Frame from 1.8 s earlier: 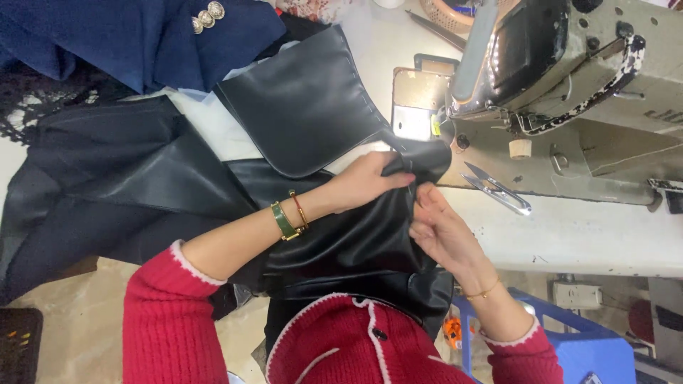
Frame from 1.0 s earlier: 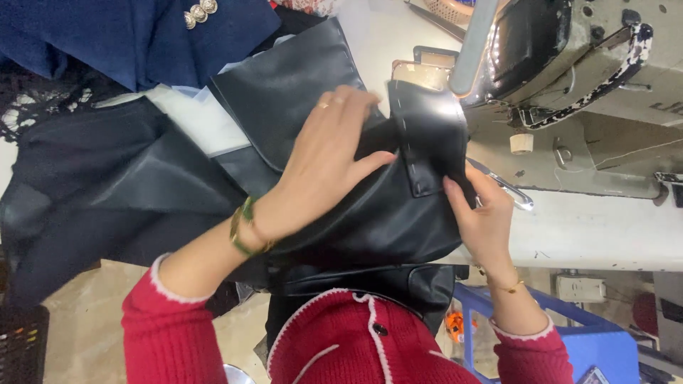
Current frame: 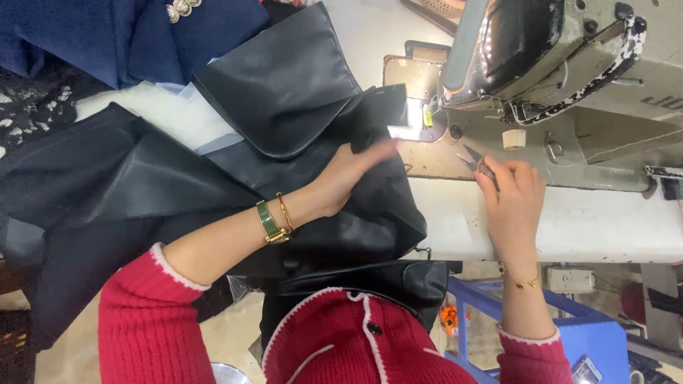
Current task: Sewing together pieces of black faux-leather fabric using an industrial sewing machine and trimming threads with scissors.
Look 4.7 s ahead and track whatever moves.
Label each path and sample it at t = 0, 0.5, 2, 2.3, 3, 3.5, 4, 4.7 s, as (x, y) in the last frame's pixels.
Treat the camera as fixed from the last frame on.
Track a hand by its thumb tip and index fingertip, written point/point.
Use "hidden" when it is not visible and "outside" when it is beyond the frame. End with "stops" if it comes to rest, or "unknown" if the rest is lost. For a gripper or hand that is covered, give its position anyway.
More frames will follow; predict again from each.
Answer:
black faux-leather garment: (320, 176) (323, 175) (323, 177) (323, 176) (321, 177) (324, 174) (306, 174) (334, 158)
metal thread snips: (482, 167) (460, 186) (434, 182) (435, 178) (445, 175) (452, 180) (506, 178) (485, 237)
left hand: (405, 141)/(398, 140) (418, 166)/(408, 142) (424, 150)/(407, 133) (425, 151)/(408, 133) (423, 149)/(408, 135) (426, 152)/(410, 138) (374, 155)/(364, 148) (387, 156)/(381, 144)
right hand: (476, 174)/(485, 163) (457, 191)/(456, 185) (433, 178)/(422, 185) (434, 177)/(427, 190) (441, 164)/(447, 190) (442, 173)/(440, 193) (476, 174)/(468, 190) (466, 226)/(468, 226)

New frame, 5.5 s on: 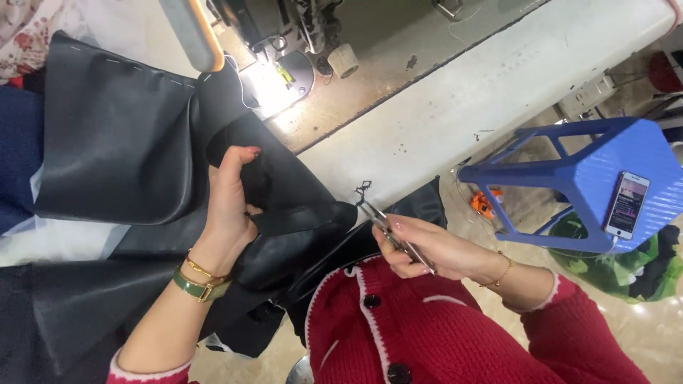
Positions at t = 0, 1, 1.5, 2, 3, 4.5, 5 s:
black faux-leather garment: (197, 229) (208, 222) (202, 223) (220, 214) (211, 219) (218, 215) (213, 219)
metal thread snips: (397, 237) (429, 133) (325, 148) (356, 125) (335, 175) (338, 125) (342, 156)
left hand: (251, 152)/(237, 155) (285, 144)/(267, 121) (265, 138)/(260, 126) (254, 153)/(258, 138) (252, 152)/(256, 137) (271, 142)/(250, 116) (295, 166)/(299, 161)
right hand: (393, 221)/(375, 241) (423, 142)/(425, 123) (294, 160)/(286, 146) (350, 127)/(344, 111) (312, 154)/(300, 122) (316, 138)/(327, 157) (313, 151)/(321, 156)

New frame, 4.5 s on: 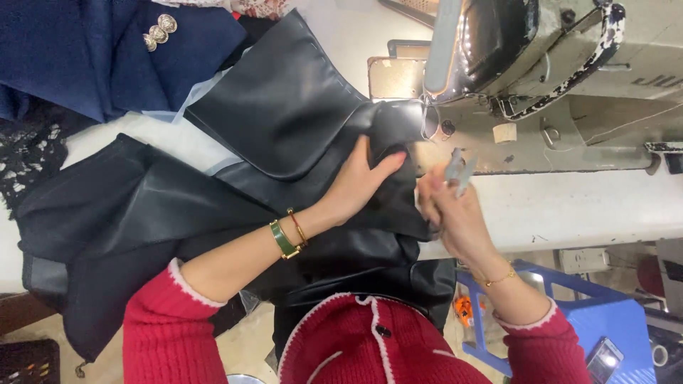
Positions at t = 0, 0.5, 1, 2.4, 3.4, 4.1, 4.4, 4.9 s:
black faux-leather garment: (315, 192) (318, 192) (318, 194) (339, 204) (351, 205) (349, 208) (349, 209) (341, 201)
metal thread snips: (459, 173) (445, 197) (425, 185) (493, 209) (449, 191) (448, 199) (450, 200) (460, 236)
left hand: (399, 159)/(381, 133) (415, 185)/(415, 183) (406, 172)/(410, 171) (386, 226)/(402, 193) (403, 227)/(420, 187) (401, 226)/(419, 188) (396, 246)/(411, 189) (396, 250)/(401, 215)
right hand: (434, 174)/(434, 192) (424, 182)/(427, 189) (416, 190)/(428, 193) (484, 213)/(502, 195) (445, 203)/(450, 180) (440, 195)/(433, 175) (439, 192)/(438, 188) (440, 225)/(434, 230)

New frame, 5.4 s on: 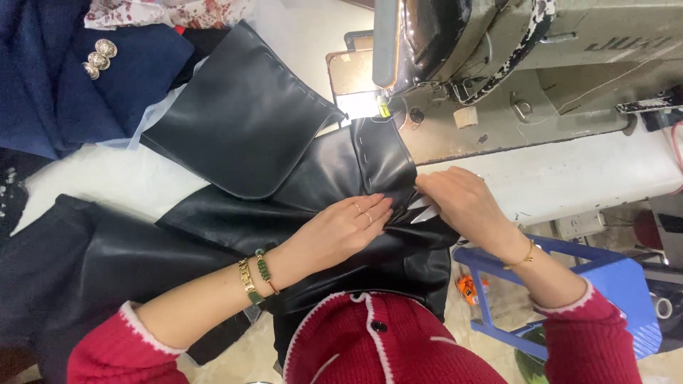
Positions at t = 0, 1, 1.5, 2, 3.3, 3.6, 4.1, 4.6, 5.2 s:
black faux-leather garment: (315, 208) (322, 209) (318, 221) (306, 230) (309, 229) (309, 232) (301, 243) stops
metal thread snips: (427, 210) (467, 209) (432, 198) (429, 172) (418, 169) (417, 170) (389, 172) (387, 170) (408, 195)
left hand: (385, 230)/(389, 212) (396, 235)/(396, 230) (406, 285)/(427, 283) (351, 186)/(375, 179) (328, 165)/(322, 133) (364, 172)/(361, 155) (356, 165)/(352, 148) (356, 166)/(353, 149) (366, 180)/(366, 161)
right hand: (421, 188)/(416, 187) (465, 214)/(435, 180) (406, 196)/(410, 199) (395, 185)/(389, 157) (394, 168)/(400, 172) (389, 170)/(397, 172) (386, 184)/(386, 157) (384, 183)/(386, 155) (383, 179)/(382, 178)

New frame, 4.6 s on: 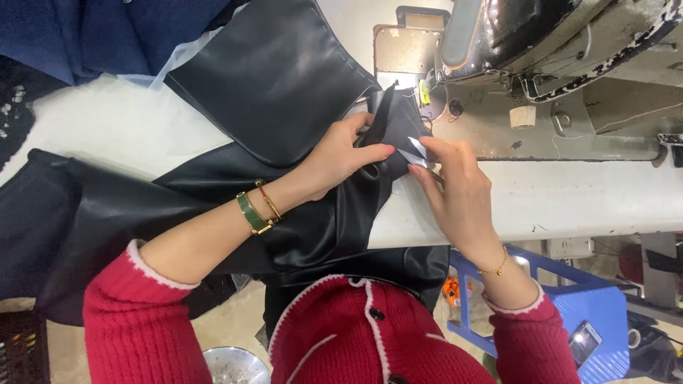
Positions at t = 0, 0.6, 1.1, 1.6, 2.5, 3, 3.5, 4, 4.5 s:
black faux-leather garment: (320, 219) (323, 218) (316, 217) (324, 214) (349, 196) stops
metal thread snips: (420, 157) (437, 186) (423, 222) (499, 163) (454, 203) (450, 204) (457, 208) (461, 199) (453, 208)
left hand: (393, 147)/(391, 129) (401, 163)/(402, 143) (399, 180)/(397, 180) (403, 181)/(408, 175) (402, 271)/(423, 215) (402, 267)/(423, 216) (400, 262)/(420, 217) (400, 259)/(421, 216) (400, 256)/(420, 216)
right hand: (415, 170)/(424, 141) (414, 165)/(414, 164) (402, 198)/(397, 196) (489, 154)/(491, 144) (461, 205)/(459, 194) (456, 208)/(454, 197) (456, 219)/(450, 196) (457, 214)/(455, 184) (452, 202)/(442, 197)

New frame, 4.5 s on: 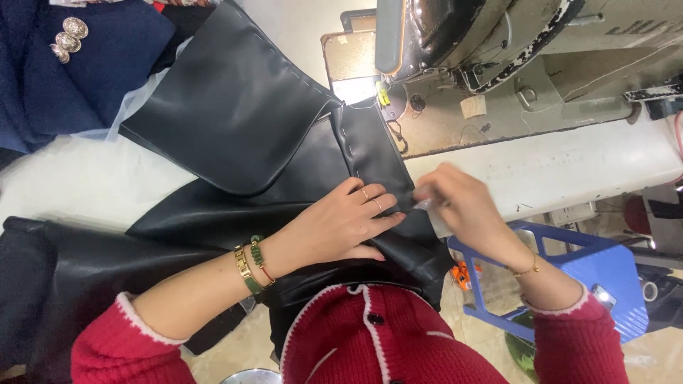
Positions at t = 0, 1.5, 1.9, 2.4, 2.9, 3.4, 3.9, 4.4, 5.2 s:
black faux-leather garment: (318, 208) (305, 221) (287, 225) (288, 228) (278, 222) (272, 227) (275, 231) (279, 230) (280, 237)
metal thread snips: (429, 203) (430, 207) (425, 190) (418, 216) (475, 176) (395, 172) (384, 172) (384, 173) (390, 169)
left hand: (382, 261)/(395, 218) (385, 245)/(391, 224) (366, 199)/(375, 189) (372, 200)/(381, 201) (370, 193)/(380, 171) (337, 137)/(337, 133) (337, 144)/(345, 133) (343, 142)/(346, 129) (346, 148)/(353, 138)
right hand: (427, 197)/(416, 194) (414, 195)/(413, 202) (400, 182)/(403, 187) (387, 214)/(391, 220) (469, 163)/(467, 162) (389, 188)/(392, 142) (383, 193)/(383, 145) (382, 189)/(388, 146) (385, 182)/(394, 138)

